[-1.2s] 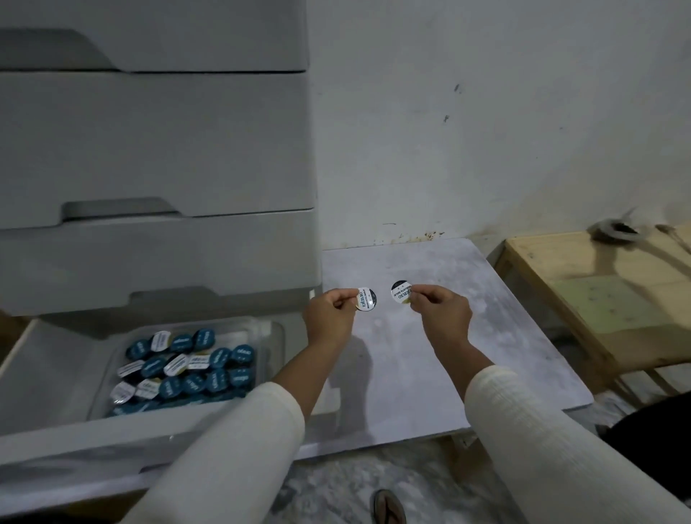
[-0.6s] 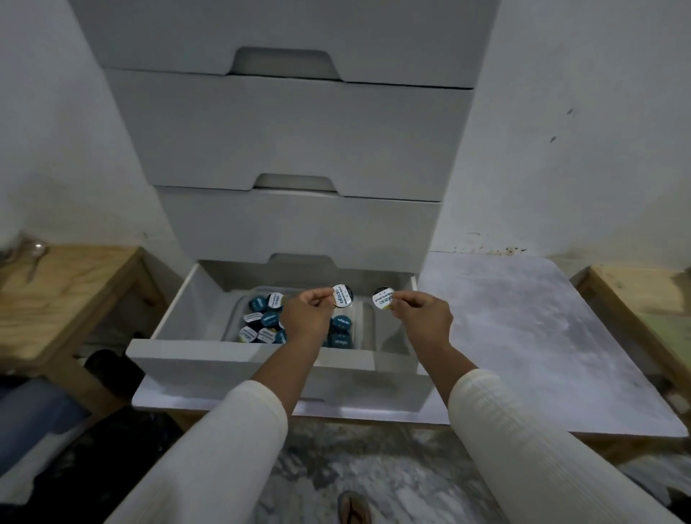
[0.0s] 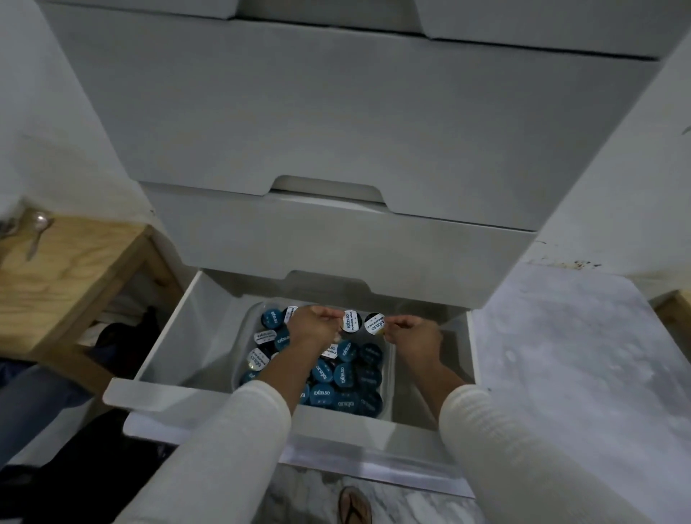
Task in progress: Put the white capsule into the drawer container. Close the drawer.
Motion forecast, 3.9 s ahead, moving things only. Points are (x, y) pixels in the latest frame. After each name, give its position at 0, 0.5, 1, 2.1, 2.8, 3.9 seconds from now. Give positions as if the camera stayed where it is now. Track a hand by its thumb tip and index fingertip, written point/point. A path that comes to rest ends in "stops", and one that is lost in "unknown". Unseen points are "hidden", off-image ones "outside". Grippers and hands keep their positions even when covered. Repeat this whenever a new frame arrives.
white capsule: (351, 321) (349, 322) (348, 327) (338, 340) (338, 340) hidden
white capsule: (375, 323) (370, 324) (366, 330) (358, 342) (358, 342) hidden
white plastic drawer: (308, 427) (308, 427) (308, 427) (308, 427) (295, 428) (323, 314)
left hand: (336, 324)/(341, 320) (335, 322)/(342, 320) (334, 326)/(341, 326) (227, 401)/(219, 359) (253, 450)/(156, 414) (299, 315)/(224, 295)
right hand: (388, 328)/(388, 321) (381, 327)/(381, 319) (381, 328)/(375, 324) (337, 420)/(376, 388) (334, 456)/(423, 466) (354, 322)/(421, 323)

